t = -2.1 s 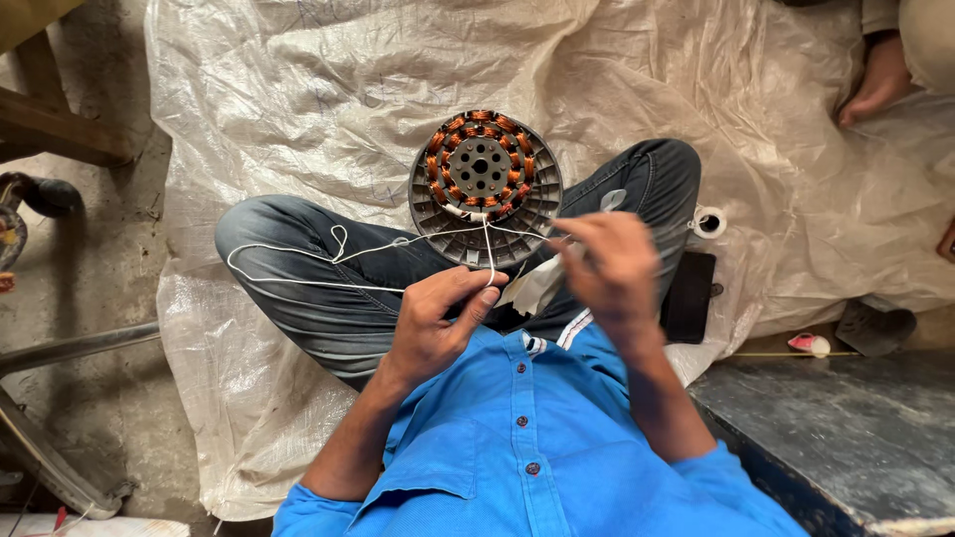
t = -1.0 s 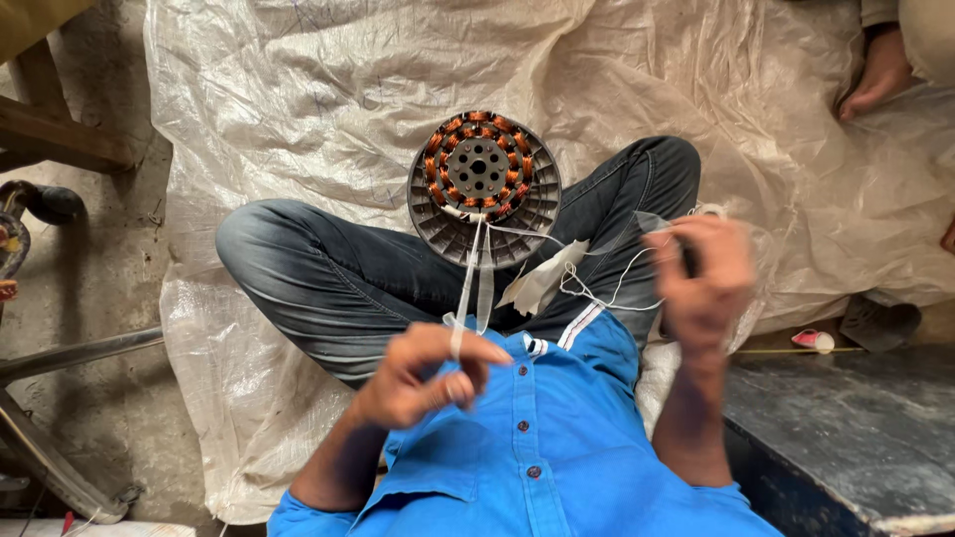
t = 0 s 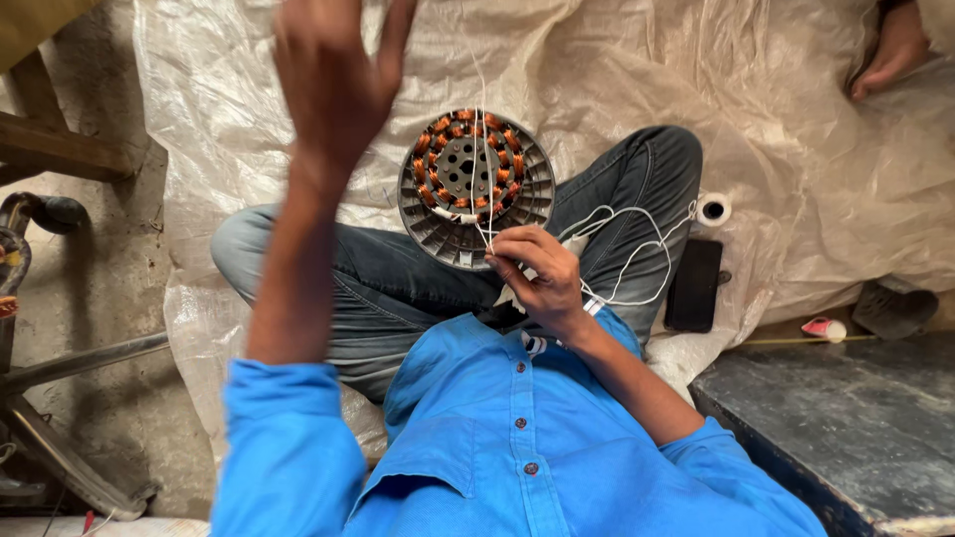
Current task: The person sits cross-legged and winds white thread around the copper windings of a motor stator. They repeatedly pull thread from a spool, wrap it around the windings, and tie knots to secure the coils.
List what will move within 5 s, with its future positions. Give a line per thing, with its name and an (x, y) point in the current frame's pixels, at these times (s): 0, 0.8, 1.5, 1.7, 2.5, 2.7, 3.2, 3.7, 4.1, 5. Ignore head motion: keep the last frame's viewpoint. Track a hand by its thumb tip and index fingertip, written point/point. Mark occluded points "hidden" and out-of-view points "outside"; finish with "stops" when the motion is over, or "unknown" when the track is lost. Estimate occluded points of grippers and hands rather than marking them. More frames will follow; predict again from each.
white thread: (486, 224) (480, 189) (485, 206) (480, 192) (477, 185) (478, 185) (474, 182) (472, 182) (483, 214) (479, 219)
right hand: (488, 260)/(492, 248) (487, 194)/(491, 187) (496, 218)/(501, 212) (490, 191)/(496, 183) (481, 182)/(493, 178) (483, 185)/(491, 181) (472, 178)/(482, 172) (476, 183)/(484, 168) (495, 243)/(504, 232) (489, 238)/(507, 223)

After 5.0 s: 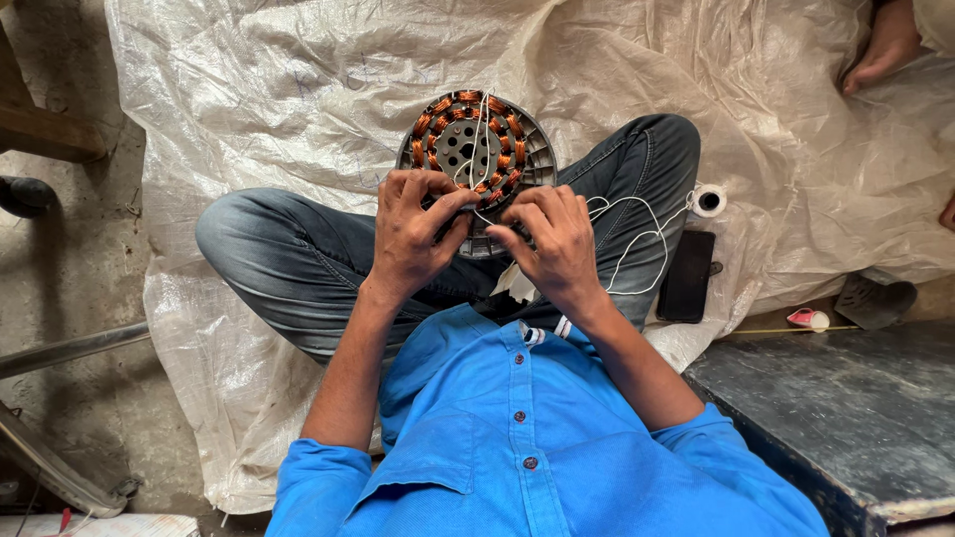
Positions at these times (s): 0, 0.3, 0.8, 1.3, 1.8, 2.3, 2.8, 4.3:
white thread: (480, 213) (479, 212) (541, 250) (511, 224) (485, 216) (558, 256) (483, 219) (487, 216)
right hand: (491, 232)/(509, 217) (483, 232)/(489, 218) (730, 321)/(743, 314) (538, 239)/(559, 207) (493, 231)/(506, 225) (739, 368)/(737, 353) (491, 236)/(498, 223) (526, 199)/(525, 218)

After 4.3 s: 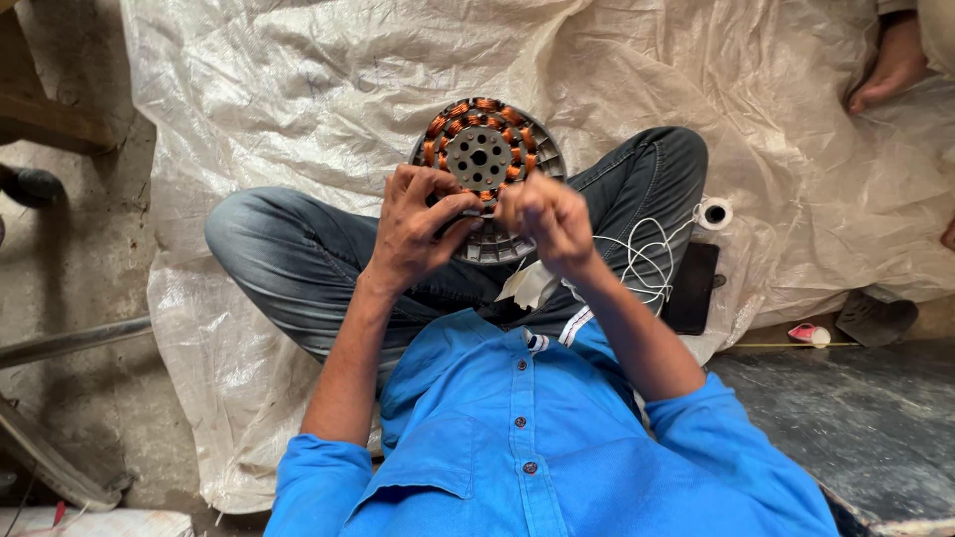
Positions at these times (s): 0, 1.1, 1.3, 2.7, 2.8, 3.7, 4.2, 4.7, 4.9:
white thread: (495, 218) (571, 265) (599, 265) (395, 272) (375, 262) (514, 301) (409, 270) (473, 285) (394, 268)
thin wire needle: hidden hidden hidden hidden hidden (499, 305) (507, 297) (502, 267) (497, 282)
left hand: (477, 226)/(475, 205) (477, 216)/(461, 210) (478, 213)/(462, 208) (377, 349)/(348, 354) (341, 329)/(314, 339) (474, 318)/(481, 311) (503, 307)/(498, 286) (478, 280)/(476, 272) (493, 287)/(483, 279)
right hand: (536, 202)/(534, 221) (470, 158)/(486, 181) (477, 297)/(498, 283) (692, 229)/(697, 211) (731, 252)/(739, 224) (666, 269)/(663, 259) (511, 324)/(506, 281) (523, 275)/(523, 247) (507, 294)/(507, 262)

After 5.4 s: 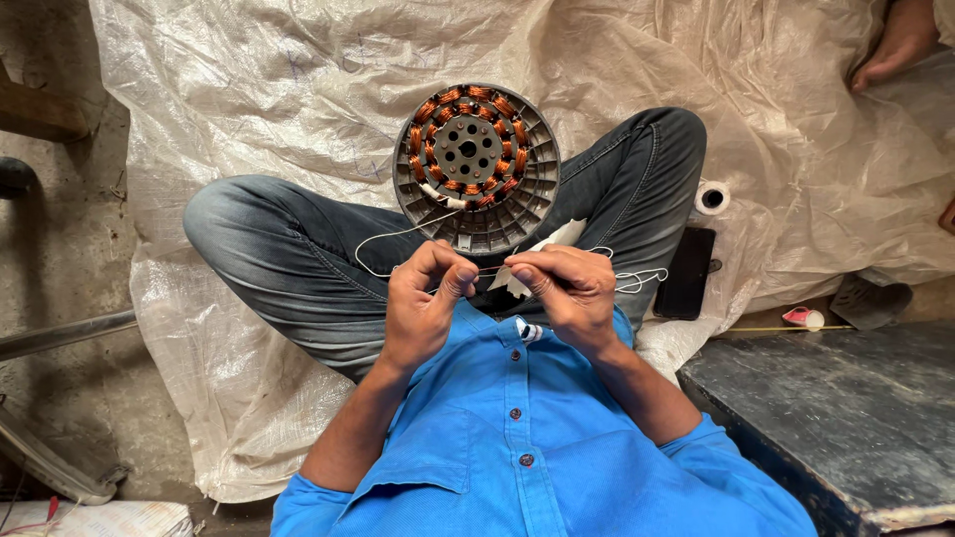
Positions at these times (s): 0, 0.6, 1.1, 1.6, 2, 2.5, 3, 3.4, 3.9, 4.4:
white thread: (486, 274) (376, 264) (405, 264) (456, 226) (466, 226) (452, 224) (457, 222) (443, 217) (455, 216) (454, 222)
thin wire needle: (491, 267) (502, 253) (492, 235) (480, 183) (475, 180) (466, 173) (464, 178) (449, 187) stops
left hand: (467, 264)/(466, 272) (489, 260)/(481, 257) (477, 252)/(474, 249) (458, 227)/(446, 218) (471, 239)/(461, 230) (456, 232)/(444, 225) (453, 234)/(444, 226) (442, 234)/(452, 220) (449, 241)/(460, 221) (459, 247)/(459, 231)
right hand: (525, 266)/(518, 259) (517, 255)/(520, 241) (510, 229)/(519, 220) (490, 180)/(500, 178) (483, 179)/(496, 177) (472, 169)/(476, 161) (463, 170)/(471, 163) (455, 186)/(458, 171) stops

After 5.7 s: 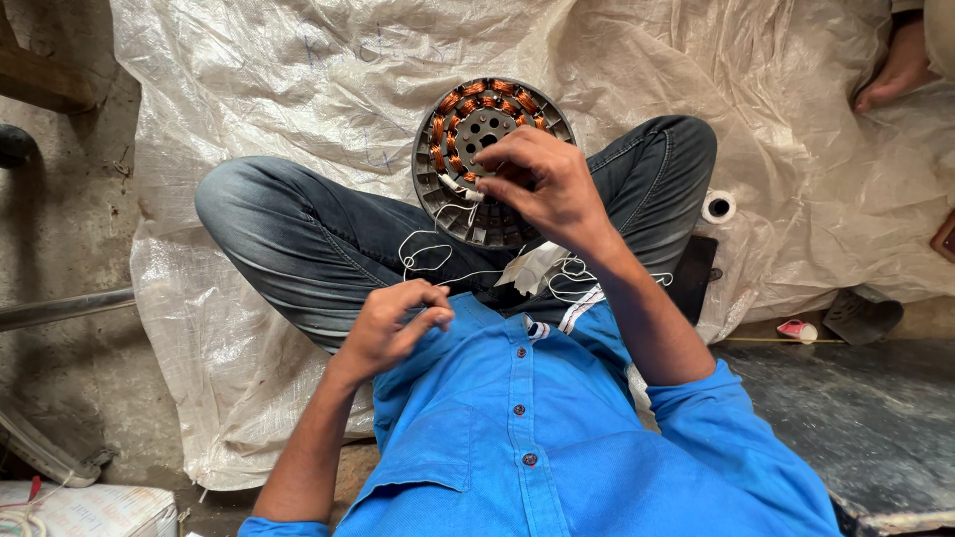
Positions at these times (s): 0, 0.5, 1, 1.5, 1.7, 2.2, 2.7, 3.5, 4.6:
white thread: (445, 254) (487, 228) (507, 262) (515, 275) (489, 285) (515, 268) (513, 228) (471, 213) (530, 203)
left hand: (451, 317)/(448, 316) (474, 302)/(478, 286) (548, 338)/(575, 319) (587, 370)/(603, 367) (625, 345)/(642, 346) (607, 432)/(622, 433) (536, 320)/(570, 332) (377, 346)/(423, 338) (467, 246)/(494, 245)
right hand: (482, 186)/(482, 159) (465, 320)/(463, 308) (500, 448)/(472, 433) (534, 506)/(500, 492) (479, 503)/(438, 484) (546, 271)/(554, 246) (555, 260)/(538, 254) (833, 212)/(838, 212) (795, 206)/(808, 202)

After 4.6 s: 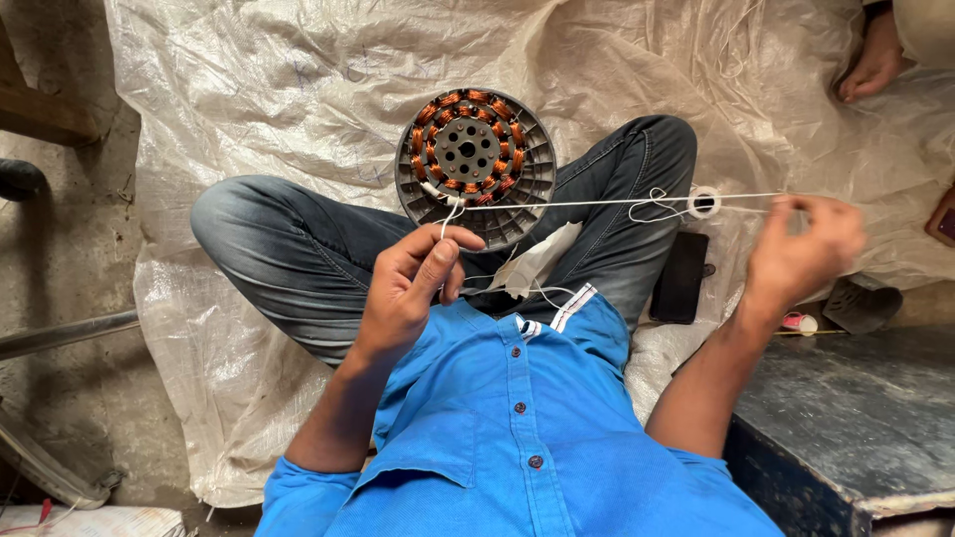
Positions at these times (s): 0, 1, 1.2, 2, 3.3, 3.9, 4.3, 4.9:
white thread: (515, 206) (511, 207) (472, 208) (491, 204) (488, 214) (500, 201) (487, 192) (481, 183)
left hand: (451, 249)/(478, 248) (443, 258)/(472, 255) (441, 262)/(470, 261) (444, 280)/(465, 276) (467, 221)/(491, 231) (469, 155)/(456, 147) (477, 214)/(471, 194) (471, 214)/(473, 192)
right hand: (779, 196)/(792, 191) (727, 188)/(748, 178) (519, 223)/(531, 197) (568, 203)/(585, 184) (493, 230)/(490, 216) (499, 226)/(506, 220) (497, 198)/(503, 194) (482, 171)/(490, 164)

